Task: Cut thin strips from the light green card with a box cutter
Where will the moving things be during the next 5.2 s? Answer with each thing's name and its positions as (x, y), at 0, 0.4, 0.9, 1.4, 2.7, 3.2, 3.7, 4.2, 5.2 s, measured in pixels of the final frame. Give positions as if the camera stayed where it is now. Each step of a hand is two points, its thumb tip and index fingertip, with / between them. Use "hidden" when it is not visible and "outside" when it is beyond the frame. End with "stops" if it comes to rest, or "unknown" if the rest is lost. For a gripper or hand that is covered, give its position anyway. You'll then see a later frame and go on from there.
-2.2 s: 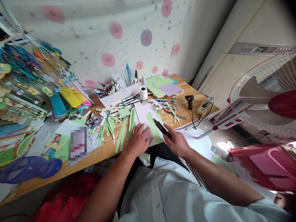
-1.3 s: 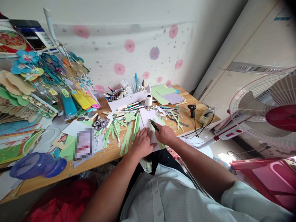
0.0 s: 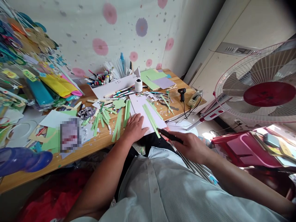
black box cutter: (170, 136) (165, 128) (162, 125) (163, 123) (164, 126) (165, 124) (164, 125) (165, 125) (149, 133)
long white straightedge: (138, 111) (139, 112) (140, 111) (138, 112) (141, 117) (140, 116) (140, 117) (139, 115) (135, 116)
left hand: (147, 127)/(145, 117) (150, 135)/(145, 117) (148, 133)/(145, 118) (141, 130)/(140, 117) (149, 137)/(148, 128) (149, 137)/(149, 128) (149, 136)/(149, 128) (146, 135)/(147, 127) (139, 139)/(141, 133)
right hand: (172, 142)/(166, 134) (163, 134)/(166, 134) (157, 131)/(162, 132) (159, 129)/(163, 130) (162, 131)/(163, 132) (162, 131)/(163, 132) (161, 131)/(162, 132) (162, 130)/(164, 132) (156, 133)/(154, 133)

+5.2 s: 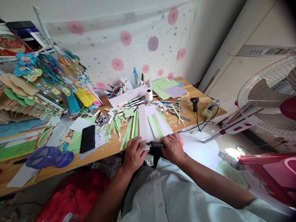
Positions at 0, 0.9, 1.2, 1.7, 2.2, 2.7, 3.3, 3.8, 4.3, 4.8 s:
black box cutter: (157, 144) (158, 140) (161, 149) (156, 149) (157, 147) (158, 147) (175, 148) (157, 144) (158, 143) (155, 140)
left hand: (146, 149)/(148, 143) (151, 147)/(152, 141) (151, 148)/(153, 142) (147, 147)/(150, 142) (153, 146)/(154, 142) (153, 147)/(154, 143) (155, 147)/(156, 142) (155, 145)/(156, 142) (155, 145)/(156, 141) (153, 146)/(154, 143)
right hand: (164, 144)/(162, 145) (159, 143)/(156, 140) (163, 151)/(157, 148) (157, 154)/(152, 140) (158, 153)/(153, 141) (158, 153)/(153, 140) (171, 151)/(166, 144) (164, 148)/(155, 140) (164, 147)/(156, 140) (161, 143)/(154, 136)

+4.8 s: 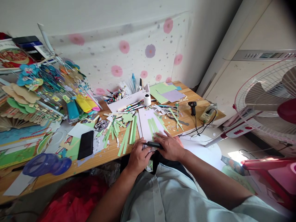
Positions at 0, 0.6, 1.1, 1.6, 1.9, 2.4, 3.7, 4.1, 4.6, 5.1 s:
black box cutter: (153, 145) (154, 144) (154, 146) (162, 152) (168, 157) (158, 157) (164, 167) (164, 173) (159, 161) (153, 148)
light green card strip: (153, 128) (153, 128) (152, 128) (147, 135) stops
left hand: (151, 151)/(152, 148) (151, 151)/(152, 148) (152, 151)/(152, 147) (153, 152)/(151, 140) (152, 152)/(152, 139) (152, 150)/(151, 139) (150, 149)/(149, 133) stops

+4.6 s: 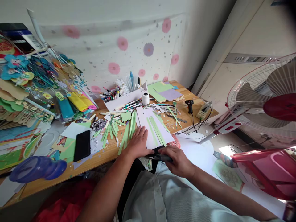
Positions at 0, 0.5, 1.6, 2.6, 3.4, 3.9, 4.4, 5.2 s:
black box cutter: (161, 158) (154, 146) (155, 145) (161, 135) (171, 134) (157, 127) (150, 122) (152, 129)
left hand: (153, 152)/(148, 130) (153, 153)/(148, 130) (153, 152)/(148, 130) (155, 148)/(149, 130) (152, 147)/(149, 131) (151, 141)/(148, 130) stops
right hand: (166, 160)/(158, 154) (162, 151)/(153, 140) (161, 150)/(153, 141) (164, 143)/(158, 133) (171, 141)/(169, 134) (160, 133)/(158, 124) (152, 126)/(151, 120) (154, 134)/(153, 130)

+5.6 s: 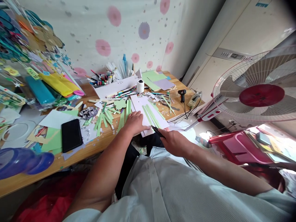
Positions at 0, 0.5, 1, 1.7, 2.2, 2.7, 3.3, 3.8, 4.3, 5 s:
black box cutter: (158, 133) (165, 115) (169, 123) (156, 139) (152, 143) (222, 118) (199, 125) (176, 106) (169, 107) hidden
long white straightedge: (138, 111) (139, 111) (142, 111) (142, 115) (142, 115) (143, 116) (149, 114) (146, 113) stops
thin light green sliver: hidden hidden hidden (146, 115) (146, 120) (181, 116) (185, 124) hidden hidden hidden
narrow light green offcut: hidden hidden hidden hidden hidden (159, 110) (159, 110) (159, 110) (160, 103) hidden
left hand: (149, 128)/(144, 117) (148, 127)/(144, 116) (151, 137)/(149, 123) (137, 138)/(140, 125) (137, 139)/(141, 127) (140, 137)/(143, 128) (145, 136)/(148, 130) (141, 138)/(147, 129) stops
right hand: (162, 138)/(158, 131) (169, 122)/(168, 112) (168, 129)/(168, 128) (162, 136)/(153, 129) (157, 136)/(150, 135) (201, 113)/(199, 112) (194, 125)/(193, 124) (176, 110)/(178, 109) (172, 111)/(172, 111) unknown

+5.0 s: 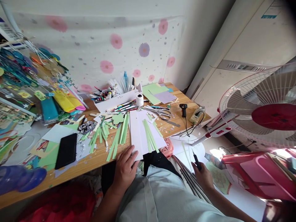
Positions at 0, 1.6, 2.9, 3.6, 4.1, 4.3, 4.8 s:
black box cutter: hidden (161, 128) (156, 126) (163, 126) (167, 128) (167, 130) (165, 129)
bunch of light green strips: (124, 129) (124, 128) (143, 147) (148, 140) (150, 145) (149, 145) (146, 154)
left hand: (136, 159)/(140, 152) (120, 136)/(122, 130) (142, 154)/(141, 146) (146, 149)/(144, 158) (149, 151)/(146, 160) stops

